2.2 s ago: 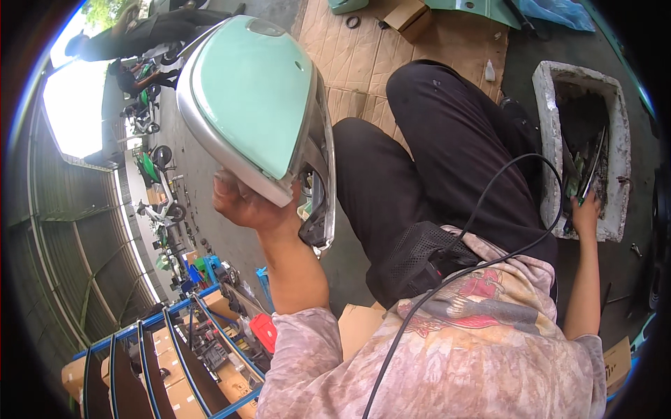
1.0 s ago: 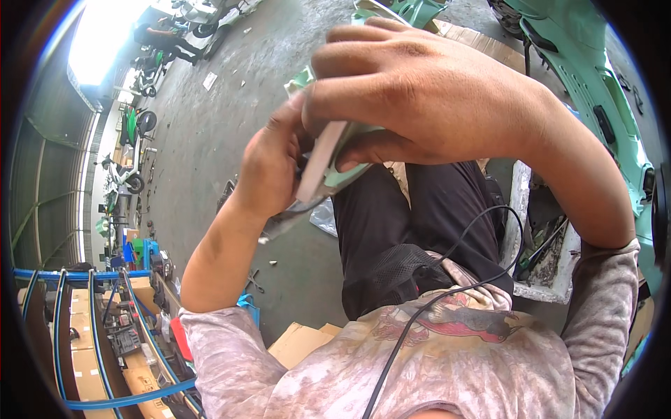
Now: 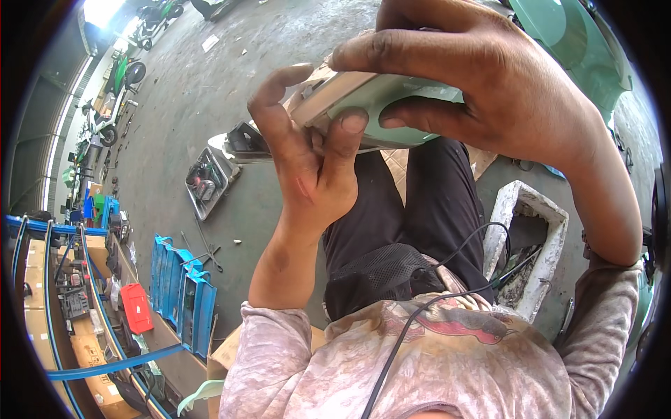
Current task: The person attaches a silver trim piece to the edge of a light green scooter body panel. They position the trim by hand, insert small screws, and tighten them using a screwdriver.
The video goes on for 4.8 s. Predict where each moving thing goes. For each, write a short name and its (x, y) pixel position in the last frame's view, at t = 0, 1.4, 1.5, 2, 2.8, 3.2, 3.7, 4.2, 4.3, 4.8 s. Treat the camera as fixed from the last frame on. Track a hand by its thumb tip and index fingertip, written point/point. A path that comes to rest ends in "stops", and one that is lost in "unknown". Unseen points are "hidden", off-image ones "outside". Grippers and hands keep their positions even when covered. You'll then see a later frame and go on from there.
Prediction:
light green scooter body panel: (383, 115) (362, 177) (360, 179) (383, 166) (391, 149) (393, 124) (398, 122) (408, 122) (408, 124) (426, 126)
silver trim piece: (327, 96) (459, 196) (456, 200) (465, 210) (463, 196) (458, 157) (460, 162) (459, 164) (458, 164) (452, 162)
left hand: (350, 116)/(306, 67) (319, 277)/(325, 232) (314, 266)/(339, 232) (330, 262)/(334, 230) (444, 241)/(442, 210) (458, 198)/(453, 166) (459, 199)/(455, 172) (456, 192)/(450, 167) (454, 191)/(448, 166) (447, 182)/(440, 158)
right hand: (390, 116)/(351, 71) (390, 299)/(363, 274) (382, 302)/(362, 279) (380, 311)/(361, 294) (460, 210)/(468, 178) (457, 163)/(450, 145) (522, 238)/(523, 232) (496, 280)/(501, 279) (493, 280)/(498, 280) (506, 289)/(508, 288)

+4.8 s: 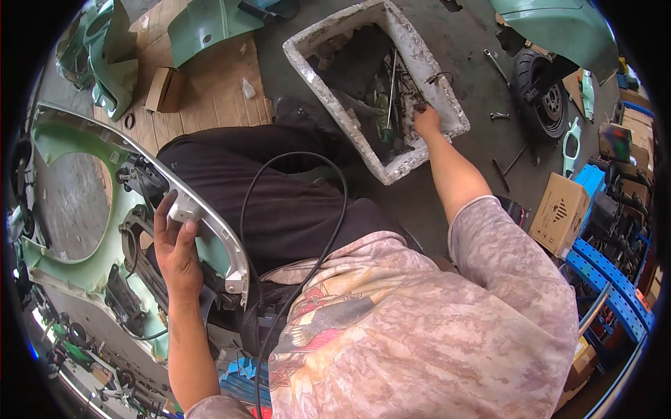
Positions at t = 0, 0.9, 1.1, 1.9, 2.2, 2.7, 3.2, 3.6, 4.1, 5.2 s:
light green scooter body panel: (126, 230) (124, 225) (123, 223) (126, 225) (125, 222) (128, 255) (138, 260) (136, 259) (129, 251) (141, 264)
long green-handled screwdriver: (391, 96) (391, 96) (391, 96) (391, 96) (391, 96) (391, 96) (391, 96) (391, 96) (397, 92) (344, 131)
small screw: hidden hidden hidden hidden hidden (216, 183) (197, 202) (200, 196) (195, 195) (187, 191)
left hand: (190, 221)/(175, 190) (183, 224)/(170, 196) (183, 225)/(171, 196) (185, 226)/(172, 197) (190, 223)/(175, 192) (204, 211)/(184, 184) (206, 205)/(191, 178) (207, 203)/(193, 177) (197, 202)/(188, 181) (204, 194)/(203, 177)
right hand: (412, 111)/(415, 107) (401, 99)/(406, 93) (404, 94)/(408, 92) (408, 87)/(414, 88) (404, 77)/(402, 76) (227, 180)/(221, 169) (199, 201)/(203, 186) (196, 192)/(194, 174) (384, 97)/(393, 101) (562, 223)/(573, 122)

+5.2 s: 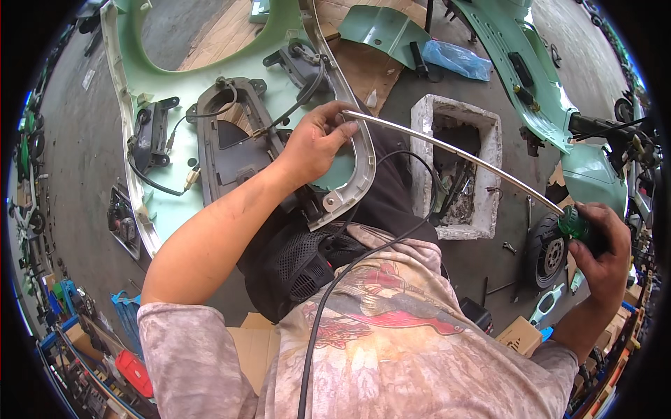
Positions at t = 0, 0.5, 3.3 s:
long green-handled screwdriver: (488, 166) (491, 162) (501, 152)
right hand: (571, 246)/(583, 208) (574, 236)/(577, 191) (612, 241)/(628, 195)

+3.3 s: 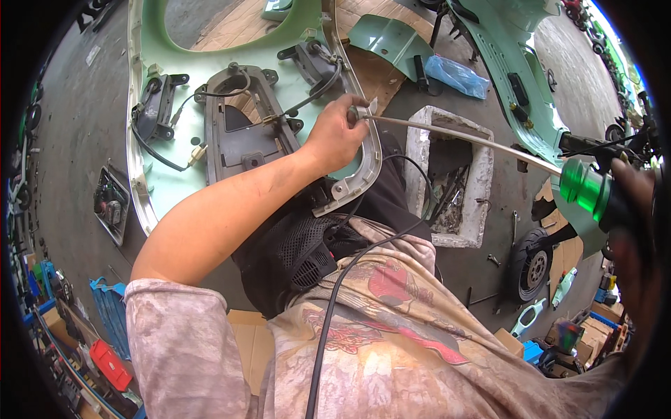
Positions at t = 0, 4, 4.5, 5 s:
long green-handled screwdriver: (508, 150) (518, 127) (510, 125) (557, 69)
left hand: (366, 122)/(366, 107) (369, 125)/(364, 105) (366, 125)/(353, 98) (343, 109)/(354, 96)
right hand: (606, 215)/(616, 177) (604, 169)/(593, 139) (587, 228)/(584, 162) (616, 166)/(616, 128)

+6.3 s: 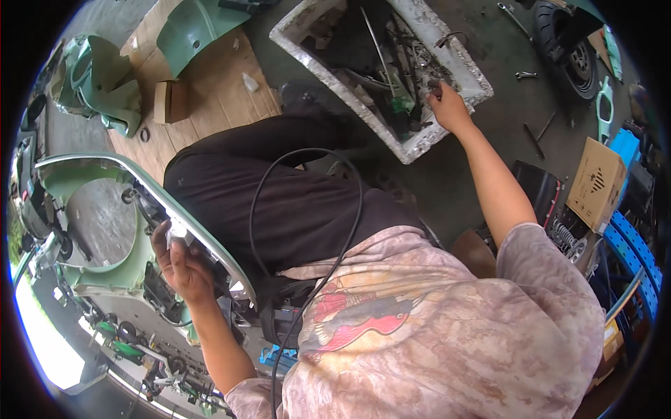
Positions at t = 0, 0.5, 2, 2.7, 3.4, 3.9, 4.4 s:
light green scooter body panel: (142, 251) (138, 239) (143, 243) (141, 246) (155, 265) (155, 248) (142, 249)
silver trim piece: (173, 207) (179, 196) (184, 195) (181, 189) (161, 185) (154, 164) (118, 162)
left hand: (175, 243)/(165, 221) (181, 232)/(173, 213) (187, 225)/(179, 203) (189, 222)/(180, 199) (206, 206)/(195, 185) (167, 224)/(142, 219) (81, 164)/(86, 155)
right hand: (428, 95)/(431, 87) (431, 75)/(429, 73) (434, 98)/(440, 94) (437, 91)/(441, 90) (187, 88)/(194, 86) (136, 163)/(143, 146) (127, 192)/(130, 177)

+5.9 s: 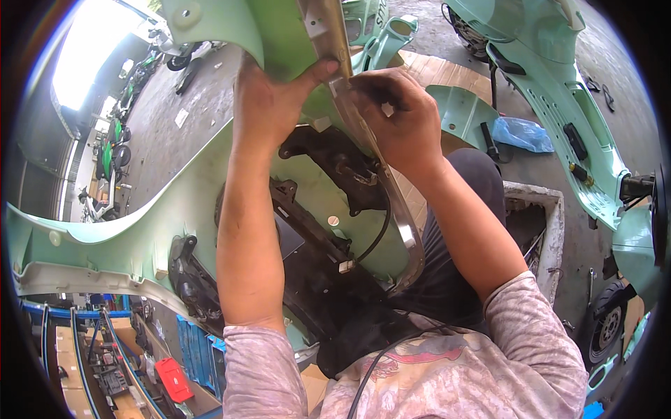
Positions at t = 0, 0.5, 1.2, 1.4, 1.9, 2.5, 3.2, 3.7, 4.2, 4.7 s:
light green scooter body panel: (283, 199) (294, 191) (296, 189) (297, 188) (298, 186) (298, 188) (285, 197) (277, 195) (281, 216) (260, 214)
silver trim piece: (362, 131) (365, 128) (371, 131) (372, 132) (376, 132) (378, 132) (347, 163) (347, 154) (350, 143) (353, 146)
long green-handled screwdriver: (535, 243) (535, 243) (535, 243) (535, 243) (535, 243) (535, 243) (535, 243) (519, 265) (541, 231) (459, 120)
small screw: (349, 84) (345, 82) (349, 82) (351, 81) (351, 79) (351, 80) (298, 86) (309, 94) (316, 94) (323, 98)
left hand: (336, 63)/(303, 48) (349, 59)/(318, 41) (352, 56)/(321, 31) (361, 56)/(332, 35) (359, 56)/(326, 40) (358, 56)/(327, 43) (291, 69)/(272, 55) (300, 77)/(285, 71) (313, 77)/(281, 64) (313, 85)/(278, 78)
right hand: (355, 95)/(357, 81) (352, 93)/(354, 81) (356, 93)/(359, 82) (359, 91)/(364, 80) (356, 93)/(361, 82) (358, 92)/(364, 81) (477, 176)/(481, 158) (495, 281)/(507, 284) (526, 283)/(539, 266) (543, 193)/(545, 148)

